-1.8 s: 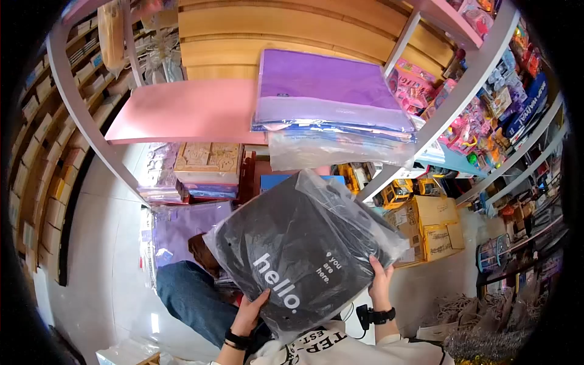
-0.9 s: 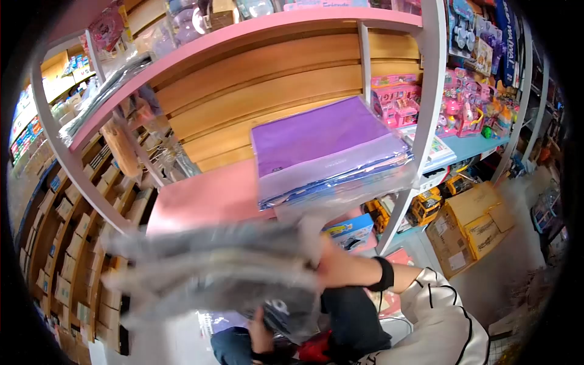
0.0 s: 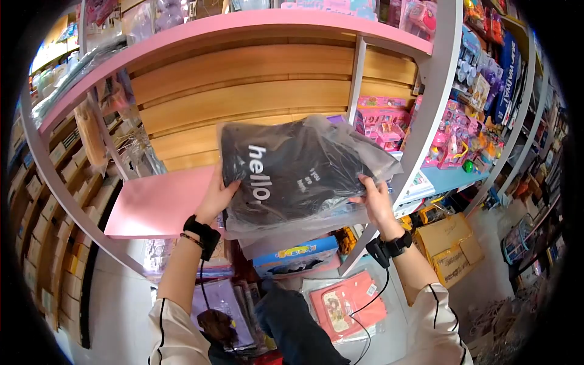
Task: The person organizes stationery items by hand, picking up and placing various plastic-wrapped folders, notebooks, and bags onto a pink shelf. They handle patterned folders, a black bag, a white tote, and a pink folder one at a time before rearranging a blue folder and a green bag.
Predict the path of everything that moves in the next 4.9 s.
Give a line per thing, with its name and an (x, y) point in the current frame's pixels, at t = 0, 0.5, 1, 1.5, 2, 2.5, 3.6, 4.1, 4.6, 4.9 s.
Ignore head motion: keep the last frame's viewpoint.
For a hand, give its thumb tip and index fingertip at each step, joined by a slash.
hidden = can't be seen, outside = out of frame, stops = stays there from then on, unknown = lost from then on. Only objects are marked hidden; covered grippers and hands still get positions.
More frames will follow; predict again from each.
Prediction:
black "hello" bags in plastic wrap: (301, 175) (299, 161) (293, 160) (305, 208) stops
white tote with navy print in plastic wrap: (315, 288) (315, 288) (315, 288) (315, 288) (315, 288) (315, 288) (315, 288) (300, 298) (341, 297) (307, 303)
left hand: (240, 181)/(231, 158) (242, 166)/(240, 161) (256, 206)/(244, 180) (220, 317)/(218, 298) (165, 361)/(169, 361) outside outside outside (177, 352)/(171, 345) (231, 336)/(248, 329)
right hand: (366, 176)/(362, 173) (361, 175)/(355, 175) (358, 167)/(350, 168) (353, 335)/(351, 330) (311, 328)/(309, 323) (301, 328)/(303, 327) (309, 339)/(314, 336) (315, 334)/(317, 335) (380, 294)/(376, 292) (319, 349)/(319, 345)

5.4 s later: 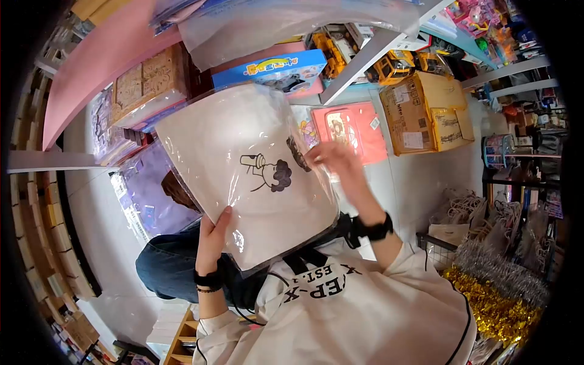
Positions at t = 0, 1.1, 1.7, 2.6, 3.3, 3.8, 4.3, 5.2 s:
white tote with navy print in plastic wrap: (248, 173) (288, 148) (213, 102) outside outside hidden hidden hidden
coral pink bag in plastic wrap: (354, 130) (354, 130) (354, 130) (354, 130) (354, 130) (354, 130) (354, 130) (384, 102)
left hand: (229, 210)/(232, 208) (214, 250)/(214, 245) (152, 247)/(147, 236) outside outside (122, 250)/(127, 250) (126, 248)/(137, 245) (139, 235)/(133, 230)
right hand: (324, 161)/(312, 158) (395, 140)/(398, 123) (407, 86)/(408, 62) outside outside (343, 250)/(343, 250) (335, 170)/(336, 168) (359, 138)/(358, 139)

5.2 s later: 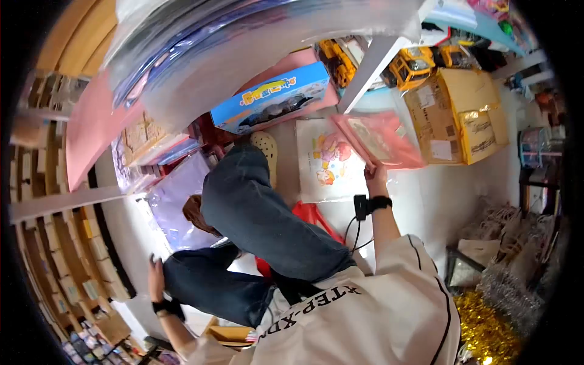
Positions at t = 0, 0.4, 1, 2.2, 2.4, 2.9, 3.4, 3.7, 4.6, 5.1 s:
coral pink bag in plastic wrap: (379, 140) (404, 197) hidden hidden hidden hidden hidden hidden hidden hidden
white tote with colorful cartoon girl in plastic wrap: (330, 160) (330, 160) (330, 160) (330, 160) (330, 160) (330, 160) (330, 160) (330, 160) (330, 160) (340, 145)
left hand: (159, 262)/(155, 256) (201, 228)/(198, 212) (195, 227)/(194, 217) (79, 99)/(92, 80) (44, 91)/(53, 74) (113, 36)/(107, 35) (115, 33)/(112, 26) (98, 98)/(91, 80) (151, 294)/(163, 290) (165, 315)/(172, 314)
right hand: (374, 159)/(373, 160) (457, 298)/(445, 261) unknown

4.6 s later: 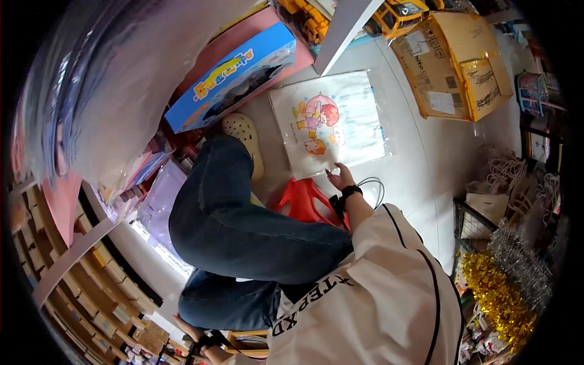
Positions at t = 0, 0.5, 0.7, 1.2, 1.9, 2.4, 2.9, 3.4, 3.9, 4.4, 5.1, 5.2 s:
white tote with colorful cartoon girl in plastic wrap: (327, 123) (325, 116) (326, 116) (314, 347) hidden hidden hidden hidden hidden hidden hidden hidden
left hand: (172, 314)/(181, 306) (191, 327)/(197, 324) (175, 313)/(176, 308) (230, 348)/(150, 329) unknown
right hand: (334, 164)/(334, 163) (331, 145)/(328, 149) (343, 135)/(337, 138) (441, 349)/(425, 335) unknown

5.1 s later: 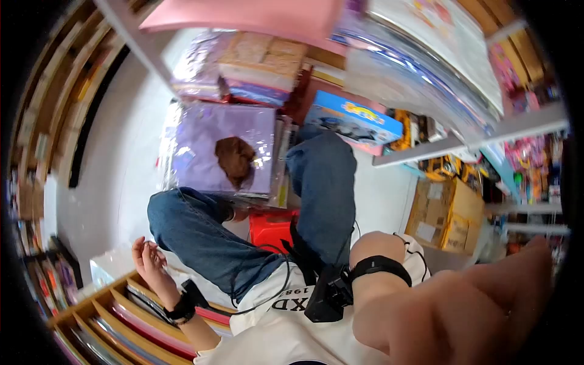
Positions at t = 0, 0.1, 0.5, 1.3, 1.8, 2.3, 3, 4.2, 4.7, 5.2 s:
brown cloth: (235, 160) (235, 160) (235, 160) (235, 160) (233, 164) outside (425, 12) stops
purple watermelon-print bags in plastic wrap: (222, 149) (222, 149) (222, 149) (222, 149) (222, 149) (222, 149) (222, 149) (194, 136) outside (216, 13)
left hand: (146, 243)/(143, 235) (145, 243)/(142, 235) (164, 224)/(166, 218) (127, 152)/(130, 145) (140, 134)/(143, 126) (160, 139)/(162, 129) (152, 133)/(155, 125) (113, 165)/(115, 158) (106, 168)/(106, 163) (104, 161)/(105, 156)
right hand: (490, 363)/(473, 349) outside outside (192, 155)/(189, 148) (238, 171)/(230, 164) outside (250, 157)/(251, 143) (231, 149)/(224, 126) outside (276, 2)/outside

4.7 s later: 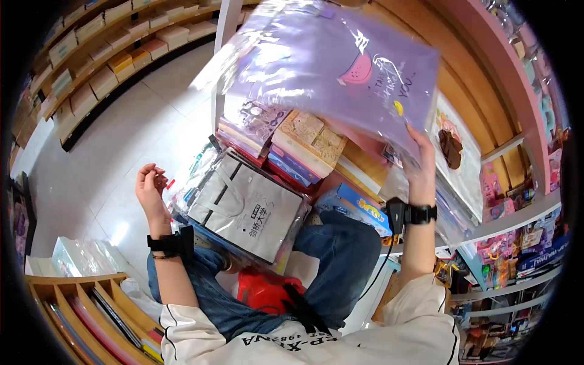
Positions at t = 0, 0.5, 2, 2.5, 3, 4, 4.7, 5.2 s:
brown cloth: (450, 149) (450, 149) (450, 149) (448, 143) (450, 152) (356, 108) (369, 107) (278, 62)
purple watermelon-print bags in plastic wrap: (328, 68) (312, 91) (321, 83) (340, 86) (342, 90) (308, 104) (309, 106) (307, 100)
left hand: (152, 171)/(154, 165) (157, 164)/(162, 159) (190, 149)/(195, 146) (302, 161)/(303, 163) (324, 106)/(325, 123) (291, 120)/(304, 119) (287, 133)/(300, 135) (283, 128)/(293, 129)
right hand: (409, 128)/(403, 122) (368, 115)/(382, 96) (343, 131)/(346, 108) (447, 150)/(448, 142) (454, 162)/(451, 152) (354, 124)/(352, 111) (364, 119)/(367, 111) (288, 77)/(280, 64)

